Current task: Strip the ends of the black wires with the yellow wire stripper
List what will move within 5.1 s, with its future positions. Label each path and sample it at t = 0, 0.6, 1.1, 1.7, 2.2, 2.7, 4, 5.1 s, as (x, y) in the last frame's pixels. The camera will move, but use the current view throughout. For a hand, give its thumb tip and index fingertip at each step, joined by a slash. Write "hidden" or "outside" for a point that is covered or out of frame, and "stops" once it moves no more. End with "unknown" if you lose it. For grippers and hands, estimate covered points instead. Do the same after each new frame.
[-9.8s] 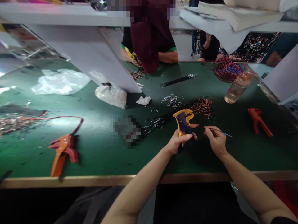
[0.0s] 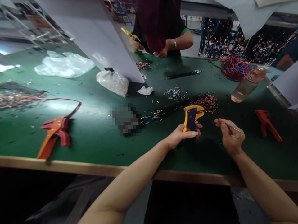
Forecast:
yellow and blue wire stripper: (191, 119) (192, 119) (193, 120) (193, 121) (194, 123) (190, 119) (196, 129) (187, 116)
short black wire: (226, 124) (222, 138) (215, 140) (211, 142) (210, 142) (232, 125) (222, 121) (221, 124)
left hand: (198, 134)/(201, 128) (199, 136)/(201, 128) (200, 138)/(202, 129) (201, 137)/(202, 130) (203, 136)/(196, 138) (198, 135)/(199, 130) (202, 146)/(201, 144) (197, 132)/(201, 125)
right hand: (221, 124)/(216, 121) (216, 136)/(210, 133) (209, 137)/(202, 133) (205, 138)/(200, 136) (205, 138)/(199, 138) (228, 125)/(219, 128) (222, 119)/(216, 125) (215, 123)/(209, 126)

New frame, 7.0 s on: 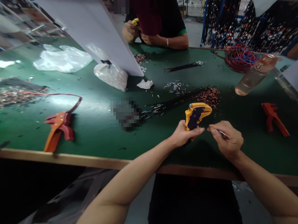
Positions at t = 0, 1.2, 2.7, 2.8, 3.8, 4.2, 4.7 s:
yellow and blue wire stripper: (196, 117) (199, 122) (196, 118) (188, 112) (186, 106) (187, 106) (188, 108)
short black wire: (217, 131) (223, 116) (226, 117) (226, 116) (226, 114) (228, 114) (224, 114)
left hand: (207, 131)/(195, 137) (204, 143)/(208, 135) (207, 134)/(200, 134) (200, 129)/(199, 127) (194, 120)/(198, 114) (195, 119)/(197, 110) (196, 121)/(198, 112)
right hand: (210, 129)/(206, 129) (223, 114)/(218, 116) (220, 115)/(218, 120) (220, 115)/(218, 119) (221, 112)/(219, 116) (223, 111)/(222, 116) (219, 113)/(217, 116)

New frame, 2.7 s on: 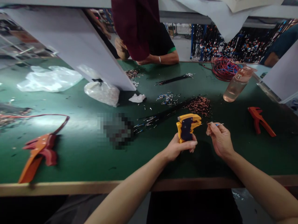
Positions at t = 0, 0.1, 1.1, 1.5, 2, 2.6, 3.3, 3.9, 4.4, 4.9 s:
yellow and blue wire stripper: (187, 128) (179, 123) (176, 118) (177, 117) (179, 118) (186, 125) (187, 127) (186, 128) (183, 125) (182, 123)
short black wire: (215, 124) (215, 123) (216, 121) (218, 121) (214, 121) (211, 133) (202, 141) (203, 141) (210, 136) (206, 131)
left hand: (197, 143)/(193, 143) (191, 138)/(191, 136) (185, 130)/(188, 124) (186, 129)/(188, 119) (187, 130)/(190, 122) (194, 143)/(196, 134) (196, 146)/(195, 140) (198, 144)/(191, 145) (195, 141)/(191, 140) (190, 138)/(195, 129)
right hand: (209, 123)/(208, 127) (210, 123)/(209, 127) (211, 119)/(210, 123) (212, 118)/(212, 123) (209, 121)/(208, 123) (205, 131)/(202, 131) (198, 139)/(192, 138) (198, 138)/(193, 139) (202, 134)/(198, 136) (200, 130)/(198, 131)

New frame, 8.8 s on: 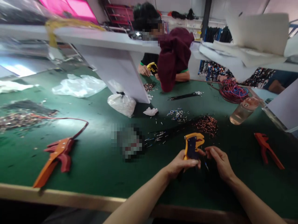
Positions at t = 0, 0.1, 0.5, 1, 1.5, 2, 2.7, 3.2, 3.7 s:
yellow and blue wire stripper: (192, 147) (195, 151) (197, 150) (196, 148) (186, 140) (187, 140) (192, 144) stops
short black wire: (205, 161) (205, 165) (204, 160) (203, 161) (200, 157) (197, 154) (207, 156) (204, 158) (204, 159)
left hand: (198, 164)/(204, 155) (199, 168)/(205, 161) (202, 168)/(205, 162) (203, 166)/(204, 157) (197, 155)/(197, 146) (195, 149)/(198, 145) (201, 161)/(202, 150) (200, 161)/(200, 146) (203, 158)/(197, 159)
right hand: (211, 148)/(205, 152) (207, 149)/(203, 153) (206, 154)/(206, 158) (205, 152)/(205, 155) (211, 137)/(211, 132) (198, 156)/(194, 155) (205, 154)/(202, 154) (201, 157)/(197, 158) (201, 156)/(197, 158)

